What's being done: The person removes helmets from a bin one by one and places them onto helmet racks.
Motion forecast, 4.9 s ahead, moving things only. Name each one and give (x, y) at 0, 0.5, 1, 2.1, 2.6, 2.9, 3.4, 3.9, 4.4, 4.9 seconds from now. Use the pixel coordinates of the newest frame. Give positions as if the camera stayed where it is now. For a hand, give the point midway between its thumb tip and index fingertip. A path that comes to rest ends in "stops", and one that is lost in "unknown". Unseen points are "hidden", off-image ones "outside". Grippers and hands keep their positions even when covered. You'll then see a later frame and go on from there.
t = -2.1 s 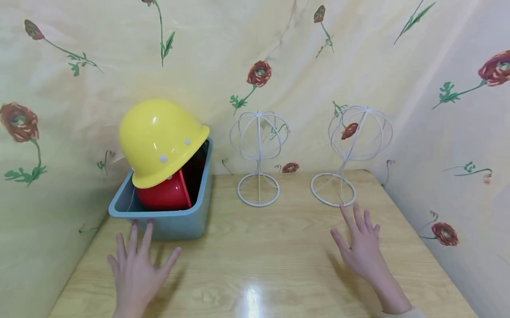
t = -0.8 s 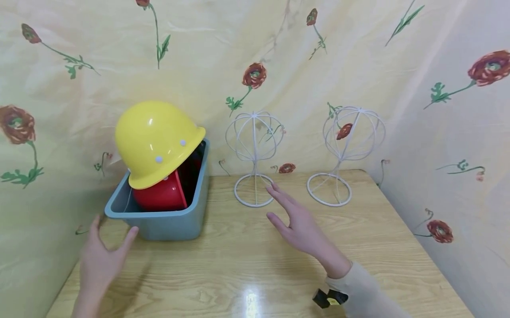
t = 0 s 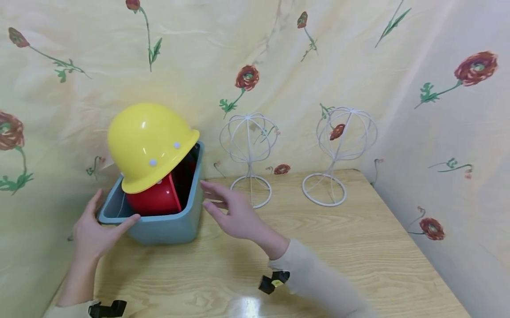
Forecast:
yellow hard hat: (149, 147) (149, 147) (149, 147) (149, 146) (149, 146) (150, 144) (150, 135) (169, 131) (167, 123) (177, 100)
right hand: (210, 194) (177, 194) (162, 189) (145, 183) (147, 182) (148, 175) (153, 160) (181, 159) (191, 157) (207, 143)

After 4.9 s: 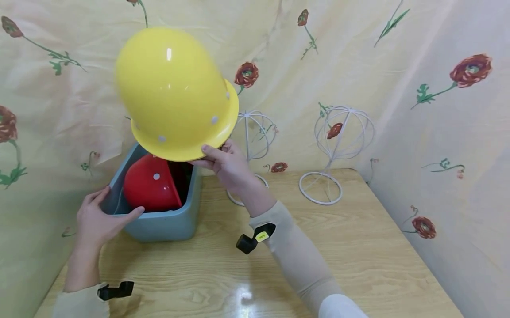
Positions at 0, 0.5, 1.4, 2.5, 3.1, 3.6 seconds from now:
yellow hard hat: (176, 95) (211, 74) (271, 62) (331, 60) (358, 67) (363, 79)
right hand: (206, 140) (240, 127) (294, 111) (348, 112) (371, 114) (377, 119)

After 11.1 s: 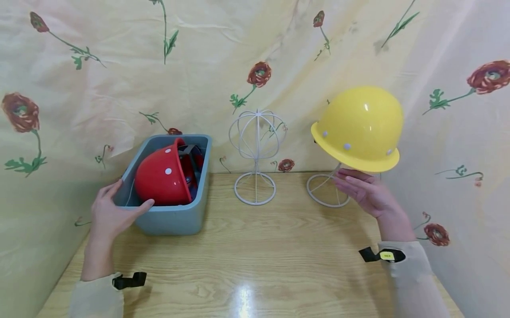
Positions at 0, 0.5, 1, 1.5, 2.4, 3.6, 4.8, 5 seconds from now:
right hand: (353, 175) (332, 179) (311, 184) (293, 190) (260, 191) (225, 200) (192, 171) (192, 167)

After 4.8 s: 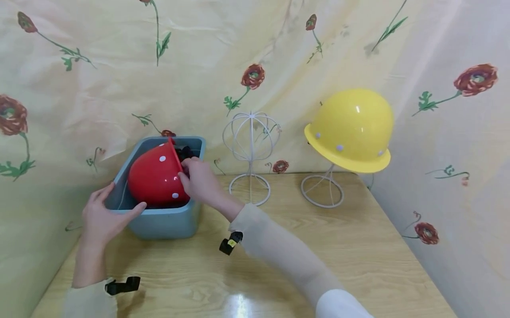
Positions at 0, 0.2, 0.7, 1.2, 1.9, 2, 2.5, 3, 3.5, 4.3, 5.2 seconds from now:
red hard hat: (158, 175) (159, 174) (157, 176) (156, 175) (157, 158) (159, 155) (163, 139) (169, 123) (184, 105) (216, 94) (243, 87)
right hand: (186, 173) (186, 169) (180, 177) (181, 168) (193, 159) (194, 158) (199, 150) (207, 143) (220, 135) (243, 127) (265, 120)

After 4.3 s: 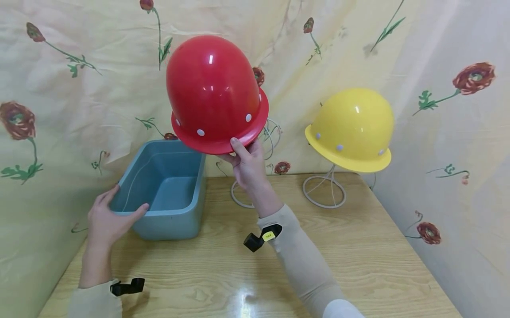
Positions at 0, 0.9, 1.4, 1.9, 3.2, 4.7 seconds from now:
red hard hat: (216, 97) (243, 90) (251, 92) (256, 96) (256, 114) (253, 131)
right hand: (242, 129) (265, 122) (273, 124) (277, 127) (275, 141) (272, 154)

